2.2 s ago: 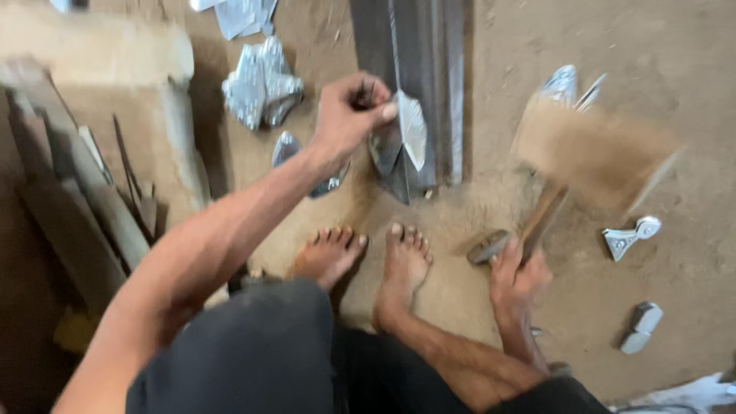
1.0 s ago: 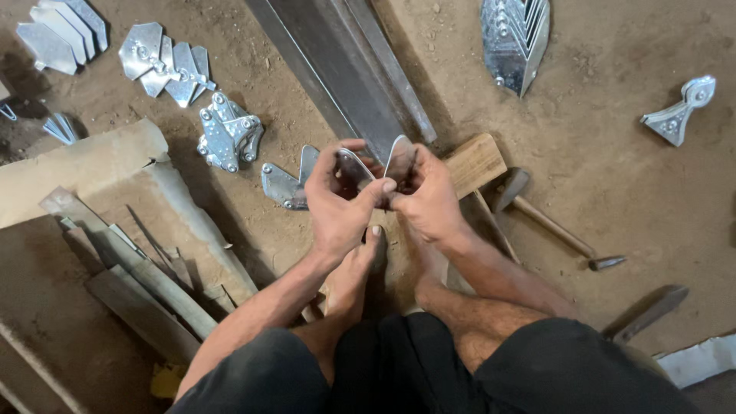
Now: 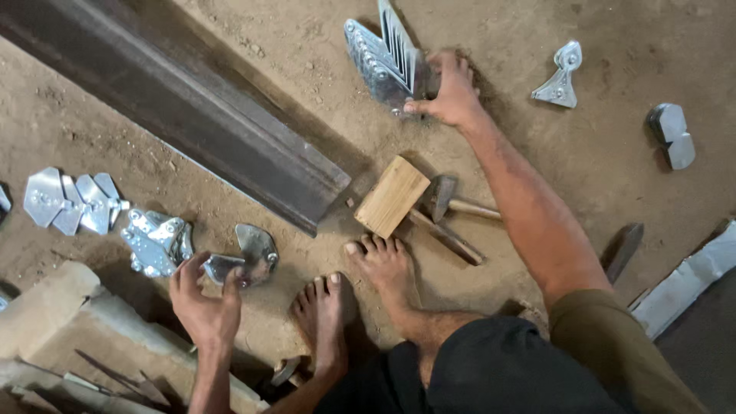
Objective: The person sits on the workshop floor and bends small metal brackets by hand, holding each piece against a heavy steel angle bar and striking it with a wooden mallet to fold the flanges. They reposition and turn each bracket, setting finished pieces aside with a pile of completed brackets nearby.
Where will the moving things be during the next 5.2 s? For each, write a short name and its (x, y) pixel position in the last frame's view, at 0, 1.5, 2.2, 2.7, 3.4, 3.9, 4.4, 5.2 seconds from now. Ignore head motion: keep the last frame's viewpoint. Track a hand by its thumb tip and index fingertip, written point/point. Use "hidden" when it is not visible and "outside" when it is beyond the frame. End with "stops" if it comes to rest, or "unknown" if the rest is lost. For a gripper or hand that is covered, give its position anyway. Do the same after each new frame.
wooden mallet: (396, 200) (388, 201) (426, 156) (489, 154) (479, 95) (339, 105) (446, 112) (378, 107)
V-shaped metal bracket: (412, 92) (366, 112) stops
V-shaped metal bracket: (245, 262) (240, 156) (236, 150) (235, 145) (236, 144) (233, 146) (239, 143) (241, 144)
left hand: (238, 273)/(202, 254) (224, 182)/(197, 163) (219, 175)/(189, 151) (223, 170)/(190, 148) (221, 170)/(193, 148) (220, 169)/(192, 149) (225, 165)/(200, 148) (226, 165)/(202, 147)
right hand: (406, 113)/(434, 57) (392, 224)/(398, 195) (429, 239)/(435, 208) (378, 229)/(386, 207) (407, 215)/(405, 201) (387, 198)/(402, 198) (349, 208)/(363, 187) (409, 192)/(421, 184)

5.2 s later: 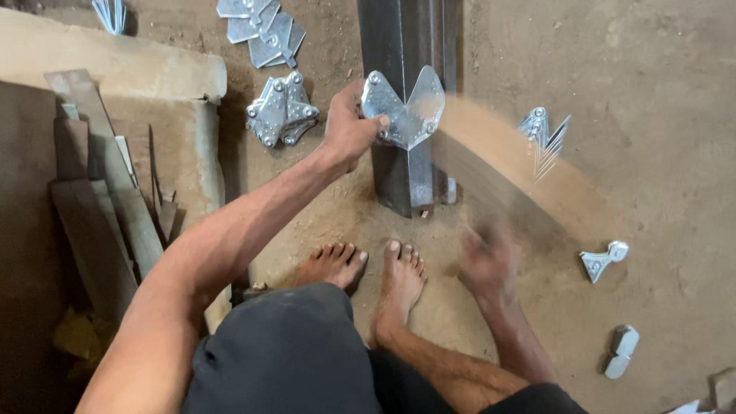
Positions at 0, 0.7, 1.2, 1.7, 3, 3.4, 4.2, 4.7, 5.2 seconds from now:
wooden mallet: (517, 178) (453, 138) (562, 158) (450, 135) (659, 286) (647, 251) (528, 191) (633, 308) (587, 137)
V-shaped metal bracket: (405, 114) (396, 104) (403, 113) (399, 108) (396, 116) (397, 119) (405, 143) (405, 155) (404, 156)
left hand: (388, 118)/(385, 91) (385, 120)/(381, 92) (390, 119)/(380, 88) (391, 123)/(380, 99) (393, 128)/(384, 105) (393, 132)/(381, 103) (414, 144)/(397, 107) (397, 133)/(391, 126) (397, 135)/(391, 128)
right hand: (488, 250)/(494, 250) (475, 237)/(478, 240) (489, 235)/(485, 244) (469, 233)/(470, 232) (520, 250)/(507, 232) (490, 243)/(492, 242) (478, 265)/(468, 273) (493, 257)/(489, 258) (492, 235)/(487, 236)

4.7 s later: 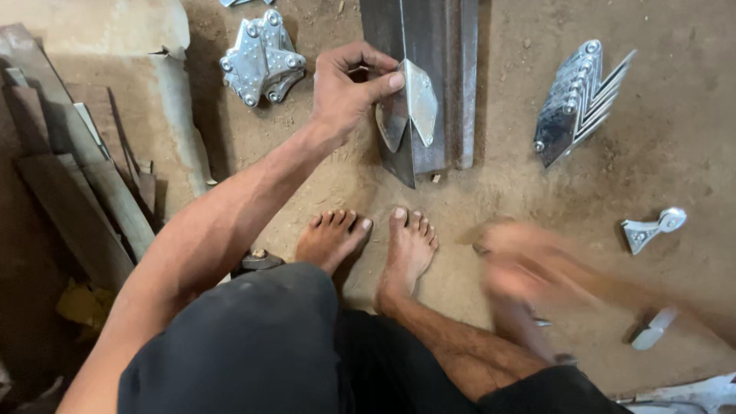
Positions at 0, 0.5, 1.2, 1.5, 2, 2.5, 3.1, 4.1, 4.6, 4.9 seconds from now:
wooden mallet: (673, 305) (652, 84) (583, 101) (471, 204) (464, 197) stops
V-shaped metal bracket: (409, 108) (409, 103) (408, 102) (439, 123) (441, 209) (441, 165) (545, 157) (574, 137) (536, 148) (536, 148)
small diamond-shaped metal bracket: hidden hidden hidden hidden hidden hidden hidden hidden (263, 54) (306, 91)
left hand: (399, 80)/(392, 71) (400, 83)/(392, 73) (402, 80)/(396, 71) (431, 119)/(405, 56) (400, 223)/(400, 138) (423, 168)/(408, 120) (352, 175)/(355, 139) (346, 213)/(356, 193) (238, 49)/(242, 7) (295, 85)/(275, 75)
right hand: (506, 233)/(503, 232) (507, 208)/(503, 207) (502, 217)/(505, 233) (463, 256)/(487, 231) (392, 229)/(410, 176) (405, 162)/(424, 158) (491, 161)/(518, 154) (547, 93)/(595, 54) (479, 164)/(490, 155) (451, 183)/(464, 157)

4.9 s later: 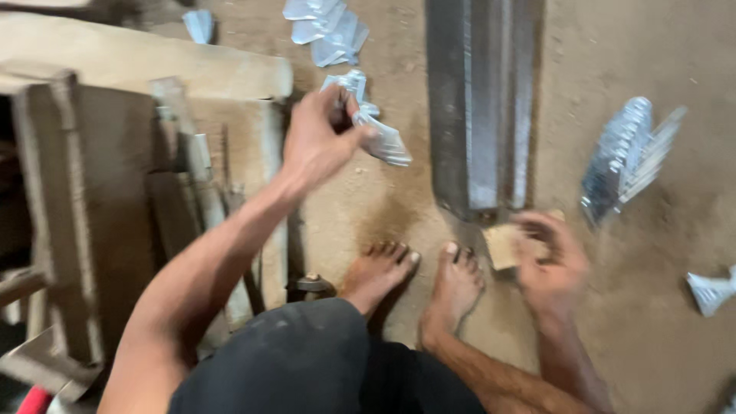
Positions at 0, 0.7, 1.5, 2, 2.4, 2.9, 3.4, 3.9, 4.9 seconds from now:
wooden mallet: (512, 244) (512, 244) (530, 248) (574, 146) (604, 128) (615, 147) outside (611, 155) (552, 127)
small diamond-shaped metal bracket: (382, 140) (482, 204) (471, 126) stops
left hand: (373, 135)/(358, 126) (456, 200)/(467, 194) (449, 129)/(454, 122) (449, 125)/(451, 119) (452, 123)/(455, 118) stops
right hand: (511, 229)/(525, 205) (484, 217)/(497, 187) (541, 305)/(558, 301) (538, 258)/(541, 259) (557, 263)/(563, 260) (547, 258)/(562, 258) (591, 277)/(587, 265) (561, 251)/(576, 247) (543, 258)/(562, 247)

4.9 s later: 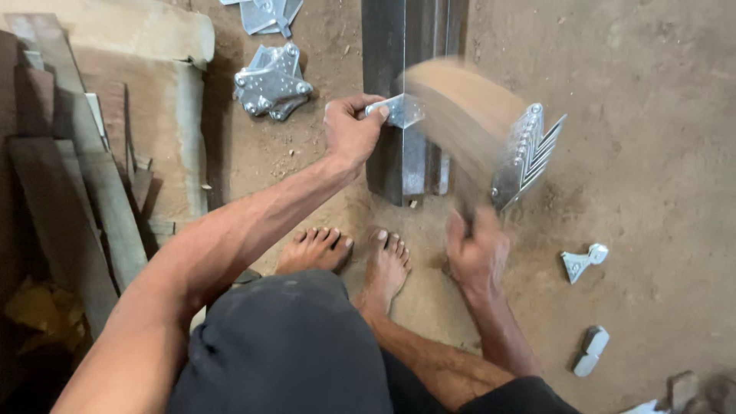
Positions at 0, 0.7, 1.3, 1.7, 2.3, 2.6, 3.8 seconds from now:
wooden mallet: (466, 121) (518, 136) (677, 192) (509, 119) (656, 260) (662, 267) (562, 183)
small diamond-shaped metal bracket: (400, 112) (407, 110) (407, 112) (401, 116) (400, 116) (400, 117) (401, 126)
left hand: (383, 109)/(385, 102) (396, 104)/(388, 89) (398, 106)/(380, 84) (394, 109)/(375, 88) (392, 112)/(374, 92) (394, 113)/(375, 91) (416, 112)/(431, 74)
right hand: (457, 236)/(472, 227) (481, 243)/(475, 247) (515, 235)/(496, 230) (474, 208)/(458, 223) (519, 236)/(497, 238) (514, 236)/(496, 238) (491, 263)/(474, 272)

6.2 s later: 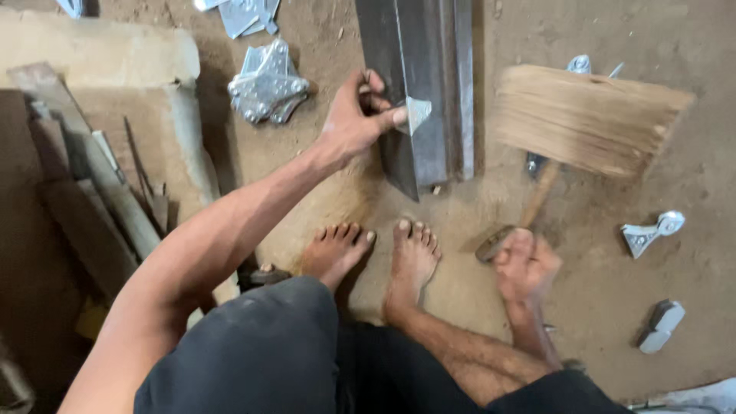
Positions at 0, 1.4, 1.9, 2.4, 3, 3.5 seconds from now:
wooden mallet: (589, 124) (499, 173) stops
small diamond-shaped metal bracket: (412, 115) (378, 193) (375, 197) (407, 227) (634, 174) hidden
left hand: (405, 116)/(381, 91) (369, 193)/(357, 186) (364, 189)/(356, 185) (392, 247)/(398, 238) (246, 78)/(234, 59) (261, 87)/(243, 60)
right hand: (517, 238)/(495, 250) (382, 203)/(385, 191) (385, 200)/(385, 194) (424, 232)/(426, 220) (611, 181)/(670, 181) (491, 213)/(508, 205)

